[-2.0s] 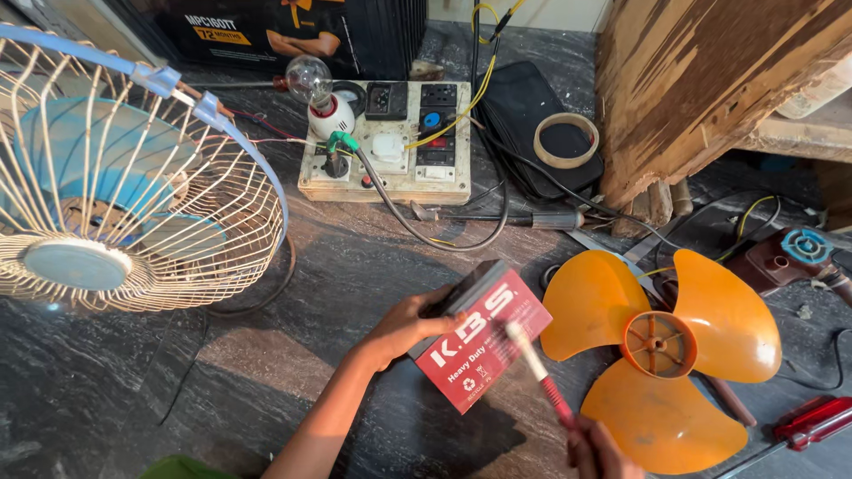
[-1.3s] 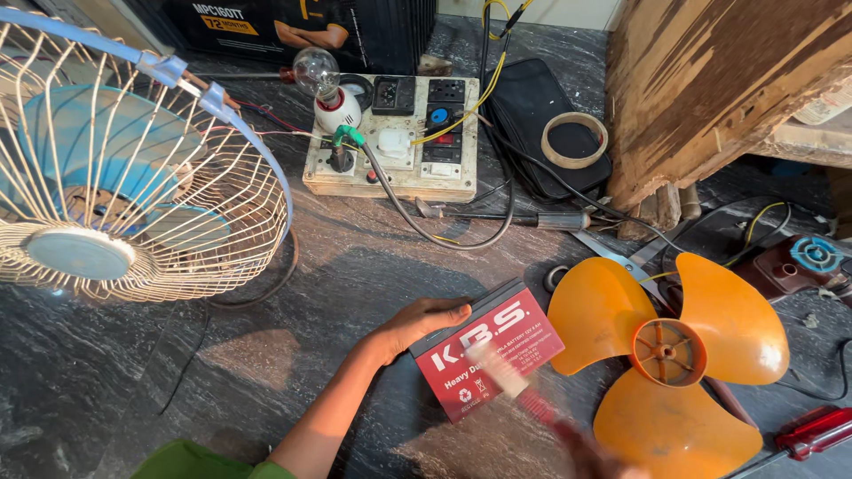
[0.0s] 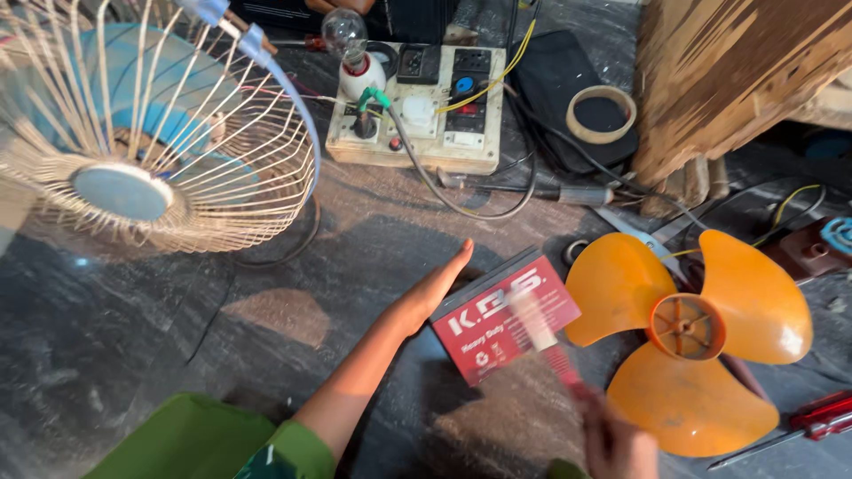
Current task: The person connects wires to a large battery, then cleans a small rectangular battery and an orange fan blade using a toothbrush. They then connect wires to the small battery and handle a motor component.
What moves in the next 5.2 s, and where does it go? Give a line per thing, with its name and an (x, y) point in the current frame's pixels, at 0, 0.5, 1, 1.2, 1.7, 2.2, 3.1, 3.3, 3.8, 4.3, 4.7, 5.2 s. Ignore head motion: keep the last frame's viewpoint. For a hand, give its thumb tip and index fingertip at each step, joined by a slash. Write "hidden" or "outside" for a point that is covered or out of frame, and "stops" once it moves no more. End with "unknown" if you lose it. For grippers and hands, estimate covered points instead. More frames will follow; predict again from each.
small red and black battery: (503, 315) (507, 337) (539, 368) (538, 364) (539, 362) (545, 368) (549, 403) (542, 396) (541, 396) (556, 355) (569, 324) (568, 320)
red and white toothbrush: (556, 359) (766, 341) (677, 369) (704, 346) (656, 347) (609, 349) (613, 426) (637, 411) (626, 410) (619, 374) (584, 389) (650, 356)
left hand: (467, 246)/(490, 288) (509, 355)/(478, 292) (537, 397)/(503, 302) (535, 396)/(505, 304) (546, 404)/(507, 307) (548, 405)/(514, 309) (548, 437)/(505, 366) (527, 451)/(484, 365) (524, 442)/(491, 372) (523, 391)/(505, 331) (531, 362)/(514, 294) (540, 359)/(525, 286)
right hand: (590, 409)/(585, 393) (804, 399)/(781, 377) (755, 430)/(736, 421) (756, 421)/(731, 425) (690, 413)/(651, 398) (646, 411)/(618, 397) outside/(654, 431) outside/(660, 428) (653, 459)/(641, 403) (632, 449)/(615, 395) (642, 443)/(627, 400) (653, 442)/(648, 386)

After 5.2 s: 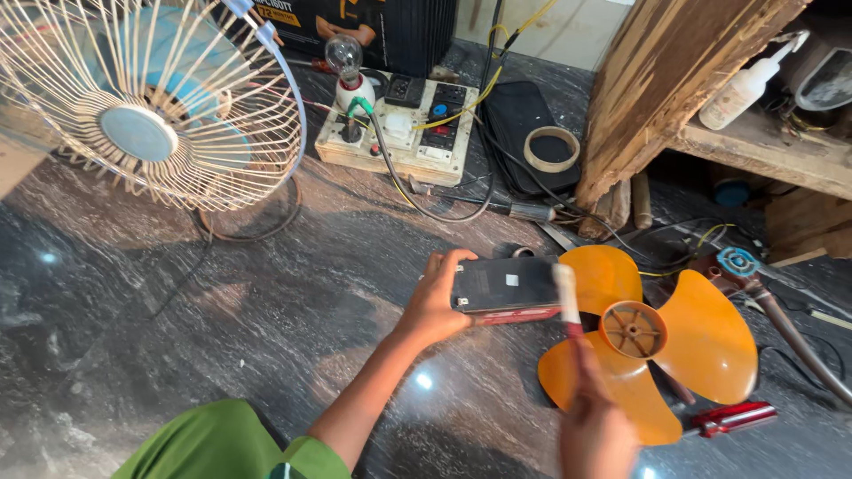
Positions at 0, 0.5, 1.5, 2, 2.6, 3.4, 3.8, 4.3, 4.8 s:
small red and black battery: (506, 289) (512, 289) (496, 267) (502, 249) (514, 279) (514, 303) (512, 314) (513, 318) (507, 355)
red and white toothbrush: (574, 329) (595, 330) (516, 367) (524, 352) (535, 370) (523, 457) (558, 404) (529, 379) (571, 377)
left hand: (480, 323)/(472, 258) (477, 328)/(473, 260) (462, 297)/(470, 235) (462, 278)/(473, 222) (471, 304)/(479, 242) (468, 336)/(475, 268) (476, 354)/(477, 283) (502, 353)/(464, 288) (493, 389)/(460, 313)
right hand: (572, 404)/(570, 353) (594, 386)/(599, 347) (565, 343)/(571, 329) (548, 345)/(558, 328) (564, 416)/(576, 405) outside/(563, 470) (588, 459)/(594, 433) (590, 429)/(578, 397) (600, 446)/(591, 412)

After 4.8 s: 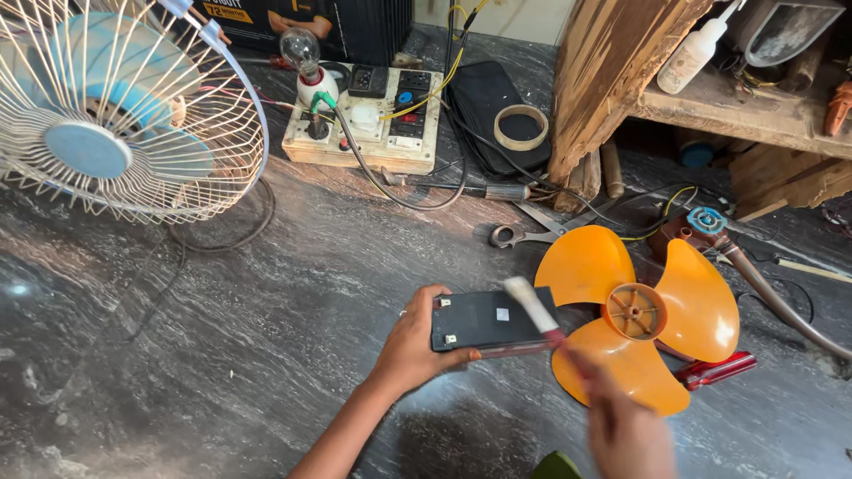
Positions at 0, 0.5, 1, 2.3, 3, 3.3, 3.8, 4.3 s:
small red and black battery: (493, 323) (494, 313) (504, 321) (488, 308) (466, 342) (463, 347) (443, 303) (437, 292)
red and white toothbrush: (555, 338) (538, 343) (492, 365) (553, 357) (509, 360) (588, 355) (567, 380) (548, 412)
left hand: (482, 356)/(445, 288) (476, 348)/(437, 282) (504, 358)/(444, 305) (473, 317)/(431, 298) (420, 318)/(404, 326) (427, 331)/(404, 326) (430, 341)/(389, 282) (419, 325)/(376, 272)
right hand: (586, 400)/(577, 369) (550, 403)/(553, 368) (544, 405)/(535, 378) (572, 396)/(572, 374) (552, 404)/(546, 384) (596, 404)/(603, 388) (598, 423)/(603, 404) (610, 397)/(639, 365)

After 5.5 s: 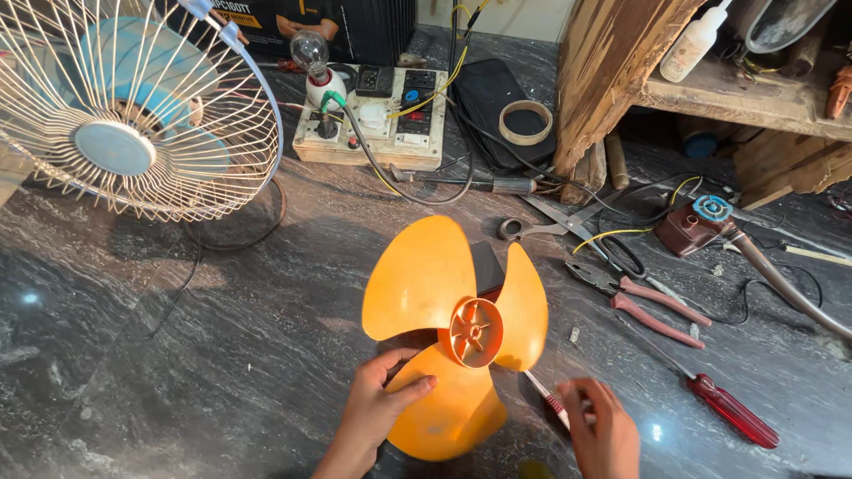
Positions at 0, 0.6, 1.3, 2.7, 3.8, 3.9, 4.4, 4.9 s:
red and white toothbrush: (556, 406) (577, 400) (554, 377) (518, 377) (529, 332) (520, 356) (655, 404) (641, 397)
orange three-bladed fan blade: (473, 331) (467, 325) (464, 322) (464, 325) (464, 321) (463, 317) (439, 232) (388, 203)
left hand: (432, 379)/(431, 363) (423, 366)/(423, 339) (420, 360)/(421, 338) (422, 364)/(420, 336) (420, 361)/(419, 341) (422, 360)/(420, 341) (390, 263)/(406, 243) (360, 251)/(361, 226)
right hand: (555, 406)/(558, 402) (600, 434)/(603, 411) (588, 404)/(574, 375) (557, 391)/(546, 368) (582, 384)/(545, 342) (571, 393)/(547, 354) (669, 429)/(666, 400) (661, 436)/(668, 408)

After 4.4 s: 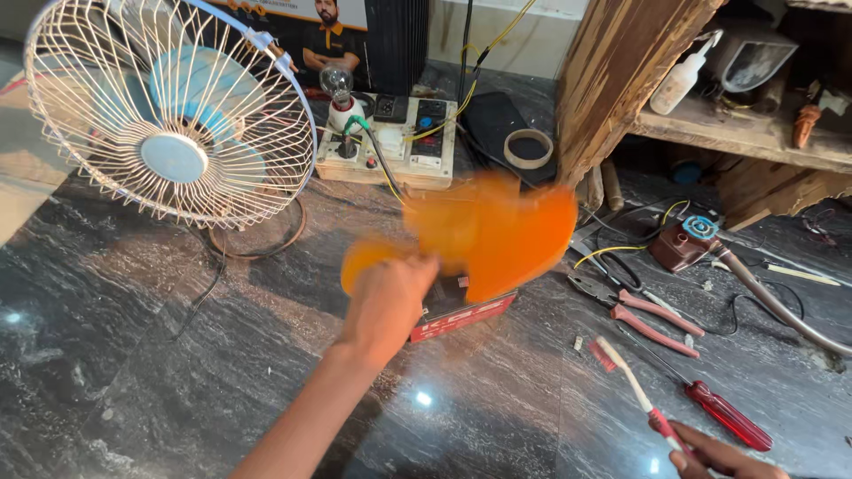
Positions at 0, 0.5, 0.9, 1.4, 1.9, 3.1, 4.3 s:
red and white toothbrush: (654, 415) (640, 408) (560, 371) (541, 336) (524, 306) (541, 353) (550, 354)
orange three-bladed fan blade: (459, 239) (414, 213) (465, 307) (475, 332) (486, 331) stops
left hand: (412, 269)/(427, 250) (386, 256)/(387, 234) (412, 342)/(413, 318) (427, 356)/(430, 336) (442, 354)/(441, 331) (438, 358)/(441, 337) (445, 359)/(444, 338)
right hand: (667, 439)/(664, 411) (660, 446)/(666, 420) (607, 415)/(593, 373) (579, 368)/(544, 329) (571, 341)/(549, 321) (559, 364)/(548, 343) (568, 393)/(544, 355)

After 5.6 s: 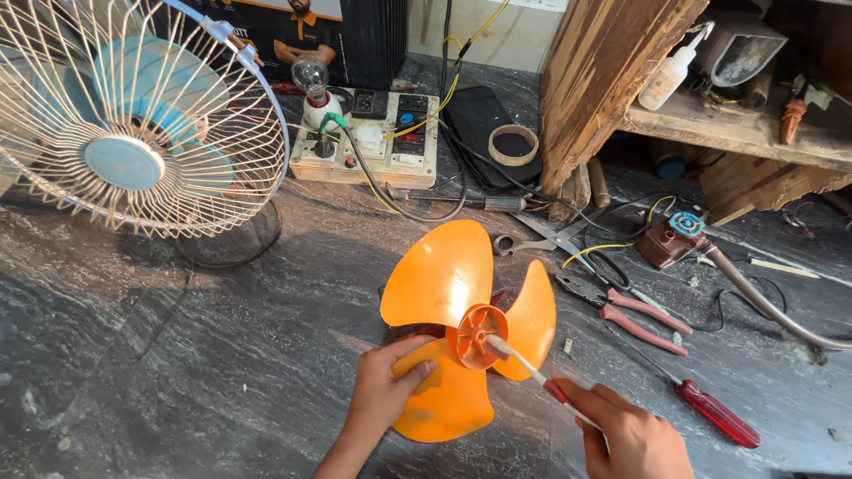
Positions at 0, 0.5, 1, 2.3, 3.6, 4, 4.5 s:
small red and black battery: (419, 329) (419, 329) (419, 329) (453, 327) (458, 327) (459, 332) (465, 326)
red and white toothbrush: (549, 385) (639, 411) (628, 430) (512, 400) (535, 322) (577, 319) (462, 374)
orange three-bladed fan blade: (481, 337) (446, 187) (322, 286) (295, 280) stops
left hand: (435, 363)/(434, 339) (400, 249)/(406, 236) (272, 318)/(269, 291) (432, 389)/(402, 321) (436, 384)/(410, 321) (437, 384)/(410, 318) (435, 380)/(419, 312)
right hand: (589, 430)/(558, 389) (640, 439)/(646, 401) (644, 445)/(634, 415) (535, 430)/(527, 397) (562, 350)/(558, 336) (571, 374)/(555, 342) (550, 397)/(540, 383)

